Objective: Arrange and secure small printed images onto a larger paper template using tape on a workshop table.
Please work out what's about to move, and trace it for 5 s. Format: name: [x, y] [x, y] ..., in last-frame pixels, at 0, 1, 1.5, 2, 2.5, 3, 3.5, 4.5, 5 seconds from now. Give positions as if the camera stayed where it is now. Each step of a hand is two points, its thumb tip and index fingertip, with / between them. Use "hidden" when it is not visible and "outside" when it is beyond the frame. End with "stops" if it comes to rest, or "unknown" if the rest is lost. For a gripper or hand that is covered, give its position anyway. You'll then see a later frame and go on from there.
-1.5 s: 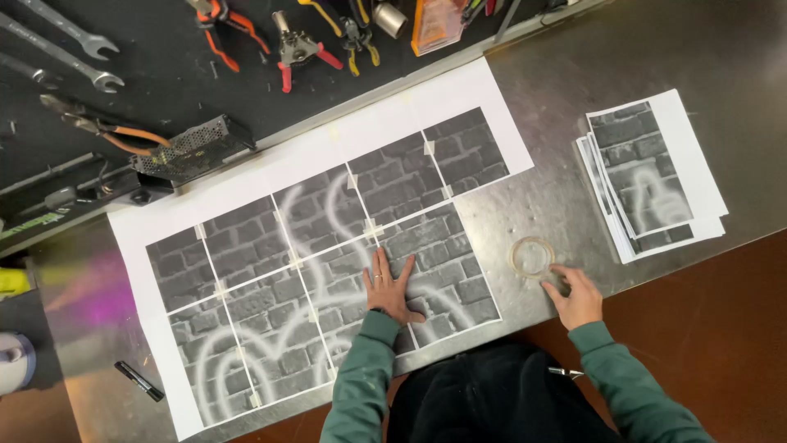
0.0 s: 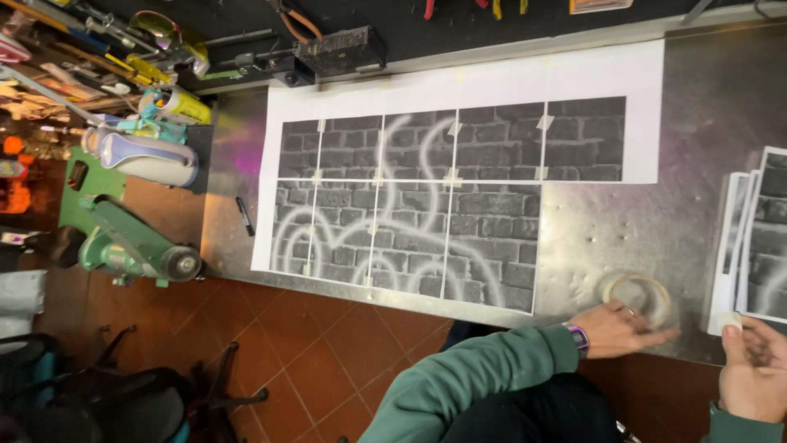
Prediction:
roll of masking tape: [636, 299] [637, 301] [637, 301] [637, 301] [637, 301] [637, 301] [637, 301] [631, 299] [616, 288]
small piece of masking tape: [730, 322] [474, 306] [460, 302] [448, 304] [440, 303] [438, 298] [445, 298] stops
left hand: [643, 340]/[665, 335] [431, 303]/[450, 290] [449, 309]/[454, 288] [447, 313]/[454, 288] [449, 307]/[455, 289] [439, 295]/[453, 289] [528, 308]/[543, 296] [654, 329]/[672, 323] [608, 318]/[635, 306]
right hand: [732, 335]/[739, 335] [490, 303]/[492, 300] [476, 304]/[478, 303] [464, 304]/[468, 303] [460, 305]/[478, 284] [454, 295]/[469, 282] [668, 340]/[697, 322] [680, 335]/[684, 335] [630, 277]/[645, 260]

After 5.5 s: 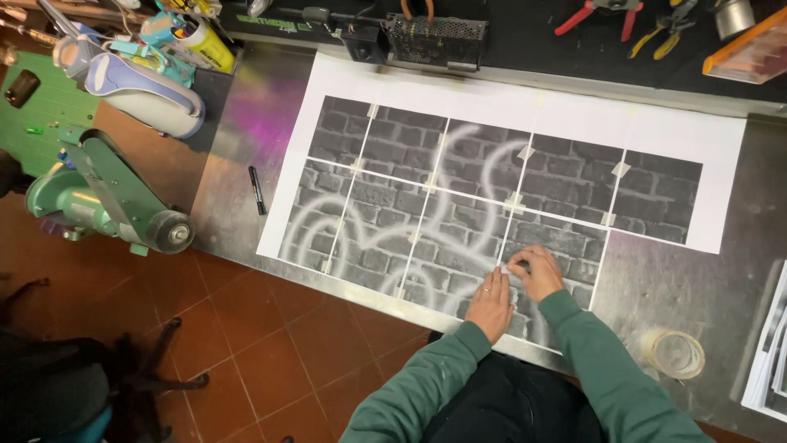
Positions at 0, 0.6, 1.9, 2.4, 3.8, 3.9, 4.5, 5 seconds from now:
roll of masking tape: [675, 353] [675, 353] [675, 353] [675, 353] outside outside stops
stack of printed sheets: [769, 348] [769, 348] [769, 348] outside outside outside stops
left hand: [513, 307]/[504, 275] [509, 307]/[505, 276] [507, 305]/[510, 267] [536, 297]/[535, 257] outside outside outside outside
right hand: [512, 266]/[514, 262] [501, 262]/[500, 258] [590, 280]/[602, 271] outside outside outside outside outside

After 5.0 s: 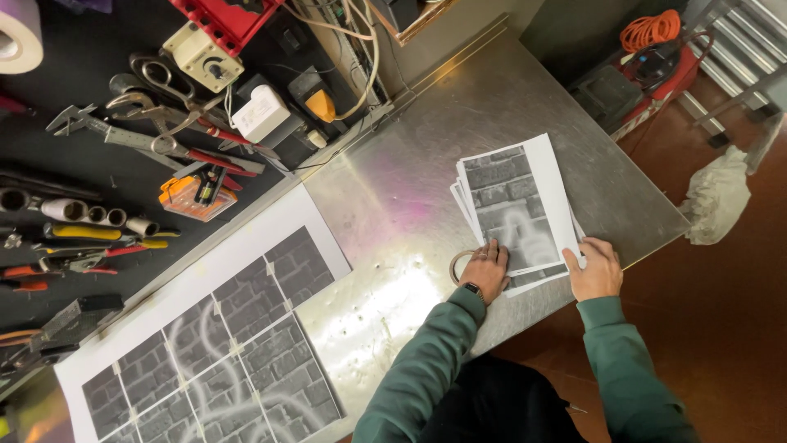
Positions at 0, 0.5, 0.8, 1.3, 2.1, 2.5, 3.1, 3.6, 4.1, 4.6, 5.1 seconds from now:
printed brick-pattern sheet with wide white margin: [518, 206] [478, 266] [413, 338] [366, 365] [361, 363] [360, 365] [361, 364] [363, 367] [339, 377] [327, 373] [322, 372]
left hand: [507, 278]/[501, 247] [458, 303]/[452, 283] [396, 364]/[391, 351] [350, 394]/[342, 388] [340, 392]/[336, 391] [341, 394]/[335, 394] [343, 394]/[336, 397] [343, 396]/[336, 399] [343, 397]/[335, 401] outside/[314, 440] [318, 442]/[311, 432]
right hand: [566, 253]/[579, 247] [546, 306]/[554, 298] [463, 359]/[461, 344] [405, 356]/[409, 341] [407, 349]/[414, 335] [407, 349]/[415, 334] [409, 350]/[418, 335] [411, 350]/[421, 334] [346, 352]/[343, 333] [319, 364]/[306, 336] [319, 363]/[307, 335]

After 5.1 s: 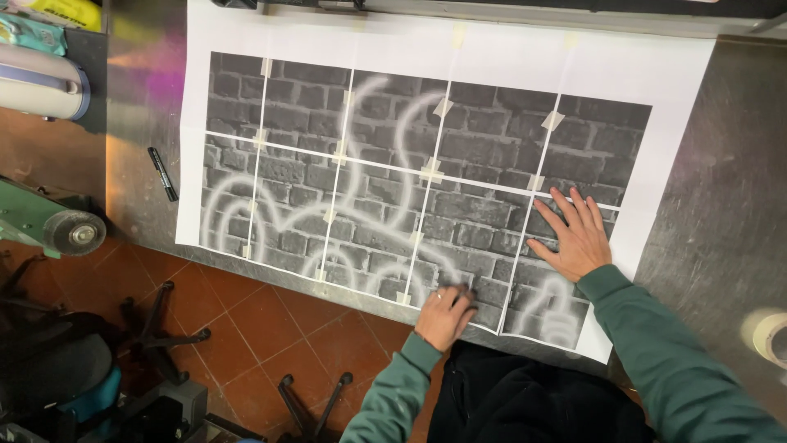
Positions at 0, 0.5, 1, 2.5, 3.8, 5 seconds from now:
left hand: [473, 313]/[471, 300] [499, 215]/[502, 175] [500, 198]/[498, 187] [461, 212]/[457, 177] [511, 320]/[517, 291] [505, 322]/[538, 265]
right hand: [529, 244]/[536, 202] [532, 241]/[544, 199] [528, 243]/[543, 200] [522, 242]/[533, 202] [526, 239]/[537, 199] [597, 266]/[604, 241]

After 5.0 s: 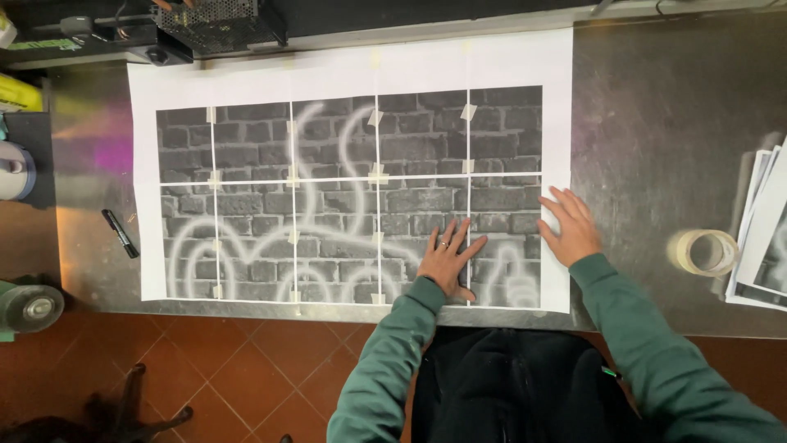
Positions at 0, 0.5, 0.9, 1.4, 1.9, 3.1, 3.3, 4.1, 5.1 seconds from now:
left hand: [472, 299]/[486, 236] [474, 300]/[491, 223] [472, 301]/[492, 223] [472, 302]/[493, 225] [474, 298]/[494, 223] [477, 295]/[496, 221] [477, 296]/[496, 221] [474, 294]/[496, 219] [471, 283]/[491, 205]
right hand: [536, 226]/[535, 203] [557, 199]/[575, 178] [565, 183]/[586, 168] [570, 180]/[584, 169] [568, 178]/[587, 165] [571, 175]/[586, 162] [569, 177]/[585, 163] [569, 175]/[591, 162] [704, 272]/[727, 259]

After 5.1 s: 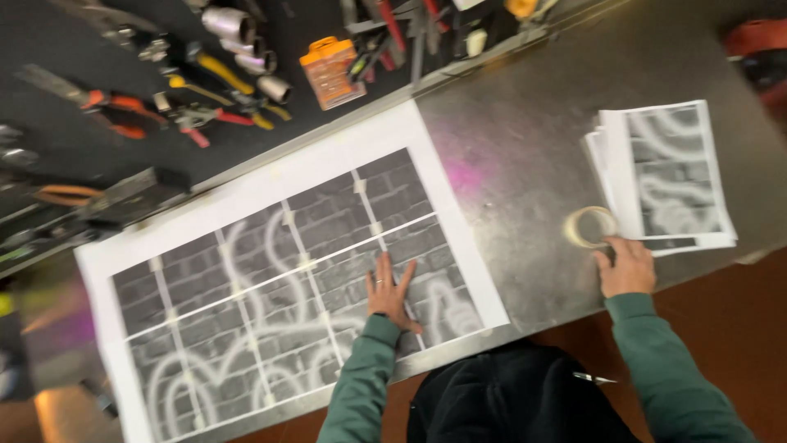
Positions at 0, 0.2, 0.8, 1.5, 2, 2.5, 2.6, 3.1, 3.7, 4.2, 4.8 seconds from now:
roll of masking tape: [592, 226] [581, 226] [419, 273] [422, 277] [425, 277] [424, 277] [423, 278] [422, 275] [423, 277] [423, 273] [421, 270]
small piece of masking tape: hidden hidden hidden hidden [441, 246] [382, 226] [382, 226] stops
left hand: [419, 334]/[409, 260] [418, 334]/[405, 262] [422, 314]/[416, 281] [428, 296]/[414, 286] [431, 298]/[414, 285] [432, 297]/[413, 284] [431, 297]/[413, 284] [431, 295]/[414, 283] [431, 297]/[413, 284] [430, 293]/[412, 281] [428, 291]/[417, 286]
right hand: [597, 255]/[606, 238] [583, 249]/[589, 246] [440, 286]/[434, 274] [441, 289]/[443, 286] [444, 244]/[441, 221] [387, 224]/[393, 214] [385, 226]/[392, 214] [375, 225]/[391, 204] [376, 236]/[382, 213] [465, 263]/[457, 254] [445, 287]/[450, 276]

